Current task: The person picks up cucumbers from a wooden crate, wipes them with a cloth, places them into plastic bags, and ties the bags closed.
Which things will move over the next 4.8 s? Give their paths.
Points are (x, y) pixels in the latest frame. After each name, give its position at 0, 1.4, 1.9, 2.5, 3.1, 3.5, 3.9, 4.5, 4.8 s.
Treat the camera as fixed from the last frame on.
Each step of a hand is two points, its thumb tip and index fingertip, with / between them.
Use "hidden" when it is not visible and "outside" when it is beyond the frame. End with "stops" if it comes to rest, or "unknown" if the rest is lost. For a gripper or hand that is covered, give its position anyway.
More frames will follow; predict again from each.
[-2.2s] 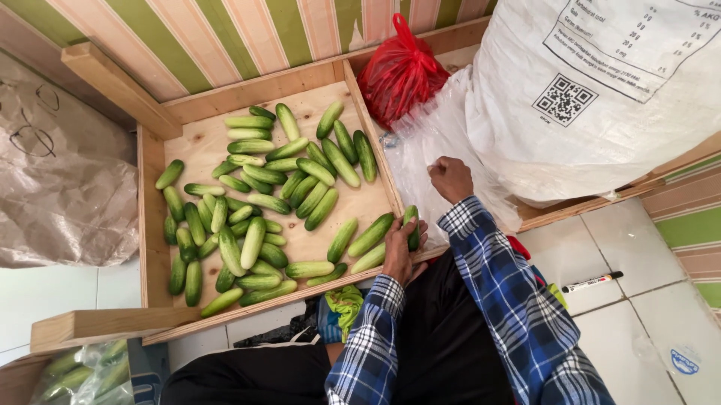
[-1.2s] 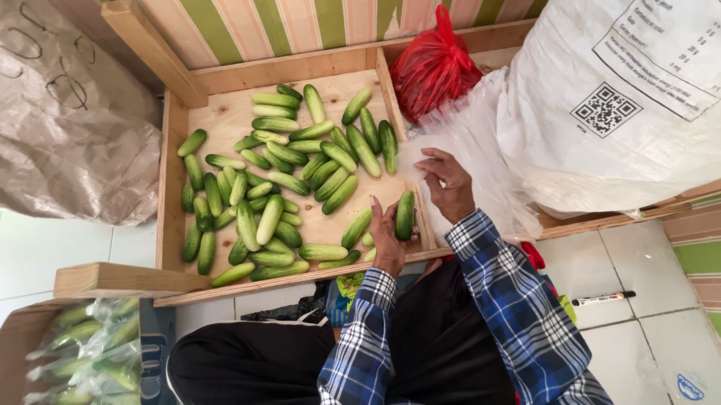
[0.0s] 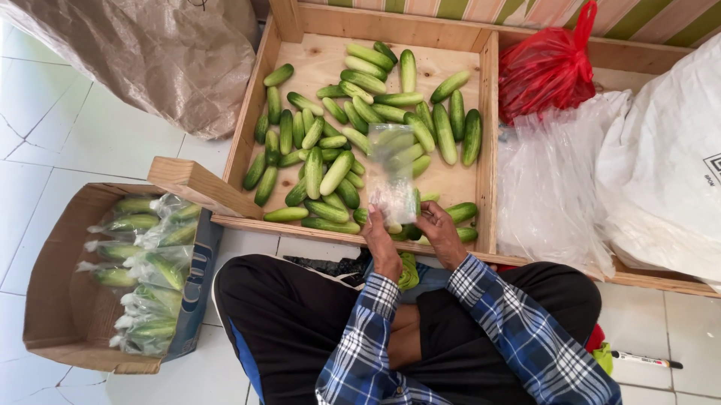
dark green cucumber: (416, 206) (430, 200) (429, 204) (424, 214) (418, 218) (408, 224) (402, 225) (388, 225) (396, 232)
small clear plastic bag: (391, 172) (394, 200) (391, 198) (398, 192) (394, 195) (390, 195) (388, 213) (384, 221) (396, 226)
left hand: (373, 206)/(381, 200) (396, 218)/(400, 211) (413, 215)/(386, 195) (385, 196)/(387, 185) (404, 210)/(412, 198) (403, 213)/(408, 203) (388, 211)/(394, 199) (373, 210)/(375, 192) (388, 217)/(384, 198)
right hand: (410, 212)/(410, 207) (412, 214)/(423, 203) (413, 216)/(423, 203) (421, 223)/(428, 190) (408, 225)/(416, 206) (399, 234)/(412, 220) (406, 235)/(405, 229) (406, 220)/(407, 221) (415, 225)/(416, 227)

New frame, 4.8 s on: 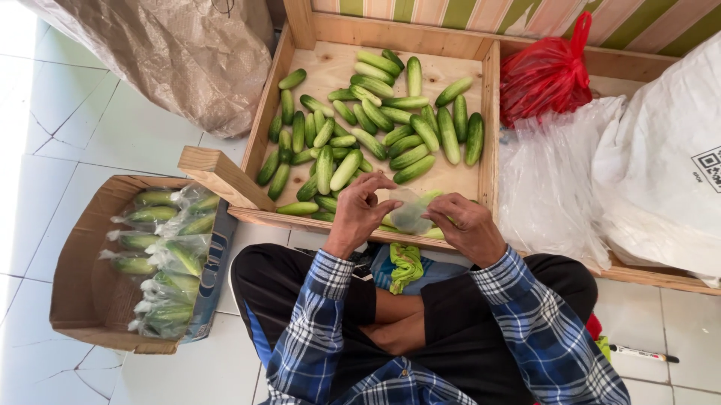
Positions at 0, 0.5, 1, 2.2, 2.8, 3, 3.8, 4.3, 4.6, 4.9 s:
dark green cucumber: (408, 217) (419, 216) (416, 219) (412, 229) (417, 249) (418, 241) (419, 242) (405, 252) (397, 257) (399, 255)
small clear plastic bag: (408, 211) (420, 214) (418, 216) (413, 226) (418, 243) (420, 236) (421, 238) (413, 246) (402, 253) (403, 250)
left hand: (400, 203)/(397, 185) (401, 199)/(411, 193) (403, 210)/(401, 195) (423, 207)/(423, 204) (432, 232)/(419, 208) (426, 233)/(423, 221) (437, 222)/(428, 208) (429, 236)/(428, 188) (430, 252)/(443, 184) (425, 237)/(434, 218)
right hand: (425, 210)/(426, 212) (441, 210)/(448, 202) (442, 201)/(444, 188) (427, 227)/(429, 214) (433, 236)/(440, 227) (437, 224)/(446, 217) (432, 233)/(439, 217) (429, 239)/(430, 224) (423, 246)/(422, 225) (423, 241)/(426, 227)

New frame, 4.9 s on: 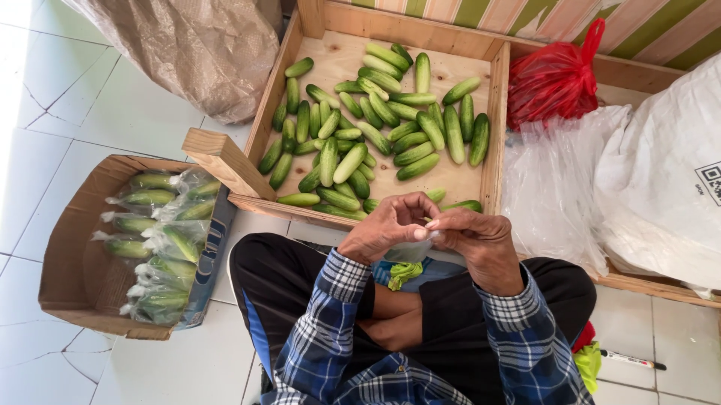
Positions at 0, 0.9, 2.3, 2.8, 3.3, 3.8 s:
dark green cucumber: (406, 251) (418, 259) (402, 207) (400, 211) (401, 214) (385, 204)
small clear plastic bag: (409, 246) (421, 245) (407, 203) (409, 210) (409, 215) (393, 207)
left hand: (434, 234)/(442, 215) (431, 219)/(438, 218) (387, 194)/(406, 205) (408, 199)/(413, 215) (412, 211)/(426, 211) (408, 210)/(413, 209)
right hand: (430, 238)/(434, 224) (452, 215)/(450, 188) (419, 189)/(424, 184) (423, 216)/(426, 211) (426, 234)/(431, 230) (418, 234)/(419, 229)

